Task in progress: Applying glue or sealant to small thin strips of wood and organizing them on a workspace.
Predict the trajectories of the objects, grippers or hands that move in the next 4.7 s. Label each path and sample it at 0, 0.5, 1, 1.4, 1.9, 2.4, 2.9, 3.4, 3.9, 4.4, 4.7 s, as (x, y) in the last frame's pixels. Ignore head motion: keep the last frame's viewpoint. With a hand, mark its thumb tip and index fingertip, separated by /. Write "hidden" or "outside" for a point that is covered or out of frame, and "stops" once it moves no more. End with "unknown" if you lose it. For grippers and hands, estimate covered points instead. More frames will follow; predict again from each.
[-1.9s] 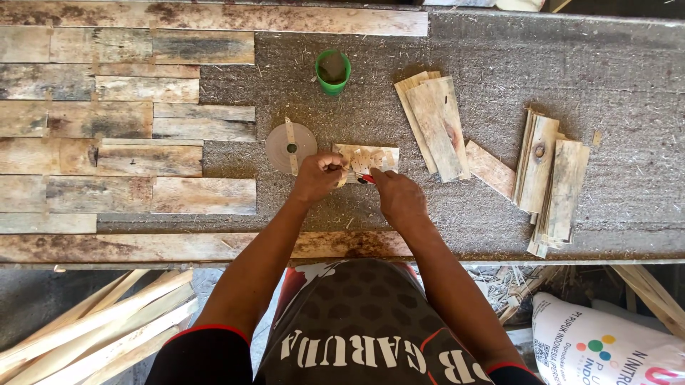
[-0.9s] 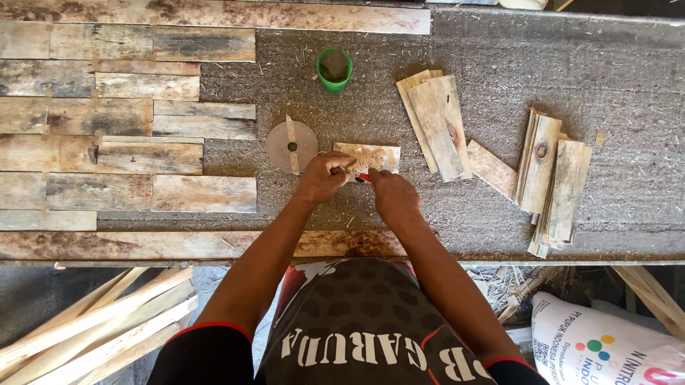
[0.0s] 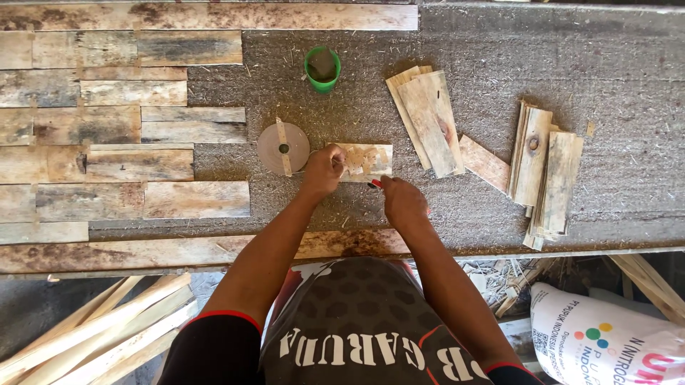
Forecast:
red utility knife: (377, 183) (367, 176) (358, 169) (356, 169) (355, 171) (371, 184) (379, 185) (380, 181) (364, 175) (360, 174) (358, 174)
left hand: (338, 164)/(343, 156) (333, 163)/(337, 148) (335, 163)/(340, 149) (336, 165)/(344, 148) (333, 169)/(345, 150) (342, 165)/(352, 155) (339, 162)/(351, 158) (341, 162)/(343, 162) (333, 165)/(332, 154) (326, 163)/(327, 155) (330, 164)/(332, 150)
right hand: (391, 192)/(385, 185) (379, 183)/(374, 172) (377, 178)/(364, 162) (378, 180)/(362, 162) (374, 182)/(364, 166) (386, 192)/(382, 187) (392, 192)/(387, 187) (392, 191)/(387, 185) (376, 183)/(371, 171) (371, 182)/(365, 168) (369, 180)/(364, 167)

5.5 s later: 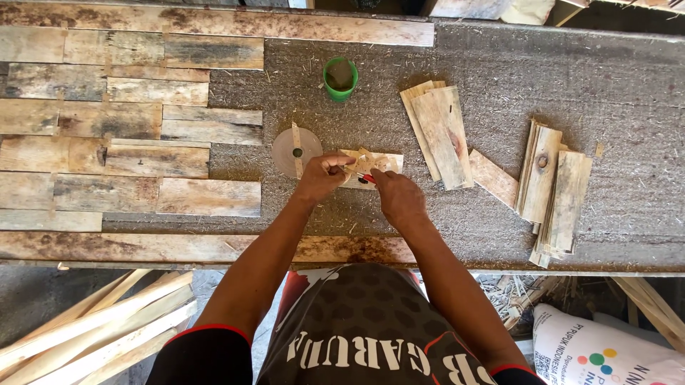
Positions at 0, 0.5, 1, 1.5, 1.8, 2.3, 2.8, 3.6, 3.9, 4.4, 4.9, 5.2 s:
red utility knife: (368, 179) (367, 184) (386, 196) (385, 187) (384, 190) (385, 192) (385, 190) (372, 180) (371, 179) (369, 179) (370, 183) (383, 189)
left hand: (347, 175)/(353, 159) (355, 182)/(361, 168) (351, 176)/(360, 169) (352, 176)/(357, 169) (349, 176)/(355, 170) (344, 176)/(349, 172) (344, 171)/(350, 161) (348, 173)/(354, 160) (352, 174)/(355, 163) stops
right hand: (386, 187)/(374, 172) (384, 193)/(379, 183) (398, 204)/(394, 199) (401, 204)/(393, 197) (400, 206)/(392, 198) (397, 201)/(394, 197) (396, 198)/(392, 192) (384, 187)/(377, 174) (382, 187)/(375, 174) (382, 186)/(375, 173) (386, 194)/(383, 186) (396, 198)/(393, 193)

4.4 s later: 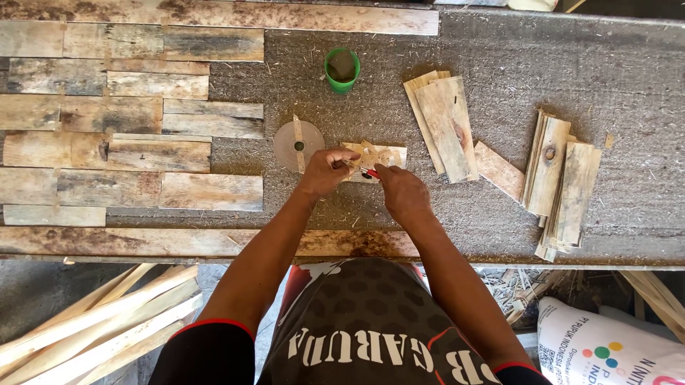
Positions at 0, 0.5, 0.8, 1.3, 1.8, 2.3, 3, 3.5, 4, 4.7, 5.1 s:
red utility knife: (371, 173) (372, 177) (385, 183) (388, 185) (392, 183) (387, 175) (387, 177) (387, 177) (414, 185) (416, 189) (401, 189)
roll of brown paper tape: (299, 145) (299, 145) (299, 145) (299, 145) (299, 145) (299, 145) (311, 131) stops
left hand: (352, 170)/(357, 156) (353, 174)/(363, 160) (354, 164)/(362, 157) (352, 165)/(360, 159) (354, 164)/(356, 162) (345, 152)/(347, 142) (295, 137)/(293, 129) (250, 120)/(238, 109) (184, 119)/(160, 119) (215, 156)/(226, 154) (346, 181)/(345, 165)
right hand: (384, 180)/(377, 167) (389, 189)/(385, 180) (399, 192)/(395, 187) (404, 198)/(399, 189) (408, 195)/(399, 184) (396, 184)/(392, 171) (394, 185)/(390, 172) (394, 186)/(390, 172) (414, 192)/(413, 180) (414, 195)/(415, 183) (400, 194)/(397, 181)

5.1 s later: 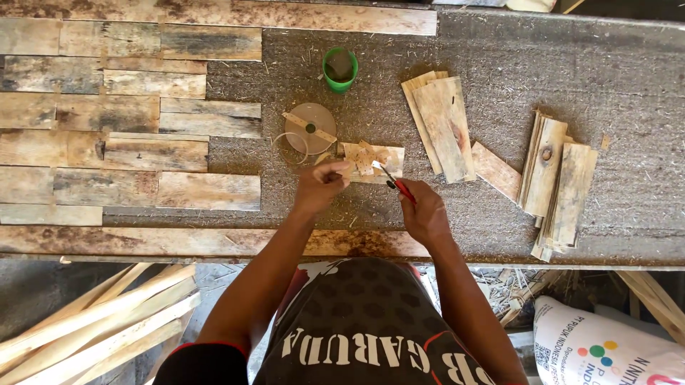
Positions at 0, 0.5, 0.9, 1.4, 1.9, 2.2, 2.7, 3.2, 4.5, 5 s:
red utility knife: (402, 188) (383, 181) (382, 178) (381, 178) (397, 185) (399, 186) (401, 185) (402, 186) (393, 184) (407, 180)
left hand: (347, 180)/(347, 164) (361, 176)/(364, 162) (363, 176)/(366, 162) (368, 173)/(374, 160) (364, 169)/(366, 165) (367, 172)/(365, 160) (368, 169)/(367, 161) (363, 167)/(361, 163) (350, 175)/(351, 167) (353, 177)/(351, 169)
right hand: (402, 194)/(398, 180) (393, 186)/(388, 174) (393, 185)/(386, 172) (395, 191)/(393, 182) (411, 197)/(406, 190) (411, 199)/(408, 189) (409, 195)/(407, 187) (410, 195)/(408, 184) (399, 191)/(395, 181) (403, 185)/(404, 175)

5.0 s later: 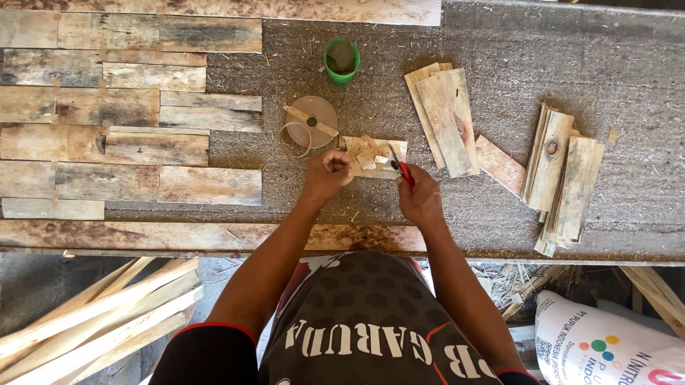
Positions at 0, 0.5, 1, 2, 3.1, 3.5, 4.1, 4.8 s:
red utility knife: (405, 173) (431, 191) (433, 194) (433, 195) (333, 218) (326, 223) (424, 218) (447, 200)
roll of brown paper tape: (311, 122) (311, 122) (309, 122) (307, 109) (379, 65) (366, 78) (438, 73) (438, 73)
left hand: (350, 171)/(348, 163) (305, 168)/(302, 167) (311, 159)/(313, 127) (306, 135)/(312, 119) (383, 88)/(400, 78) (371, 114)/(400, 88) (296, 254)/(297, 239) (261, 253)/(258, 241)
right hand: (400, 178)/(401, 168) (430, 200)/(440, 182) (429, 204)/(443, 187) (427, 207)/(448, 186) (339, 237)/(351, 212) (335, 240)/(347, 215) (420, 225)/(436, 206) (419, 151)/(421, 129)

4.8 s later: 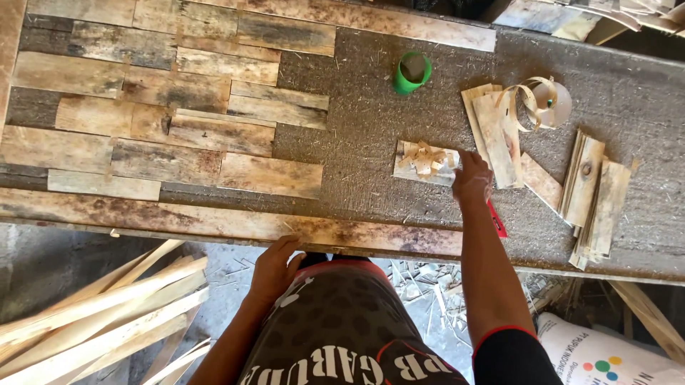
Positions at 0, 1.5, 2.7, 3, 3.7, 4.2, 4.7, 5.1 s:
small piece of brown tape: hidden hidden (417, 150) (421, 153) (393, 155) (399, 136) (402, 94) (399, 61)
left hand: (303, 257)/(301, 244) (303, 254)/(300, 241) (303, 252)/(300, 239) (307, 250)/(305, 236) (386, 150)/(386, 156) (387, 130)/(387, 129) (395, 88)/(396, 91) (386, 54)/(385, 59)
right hand: (456, 172)/(459, 152) (415, 184)/(430, 138) (416, 152)/(417, 150) (421, 153)/(423, 153) (404, 151)/(402, 154) (416, 130)/(412, 124) (407, 94)/(415, 87) (408, 65)/(421, 56)

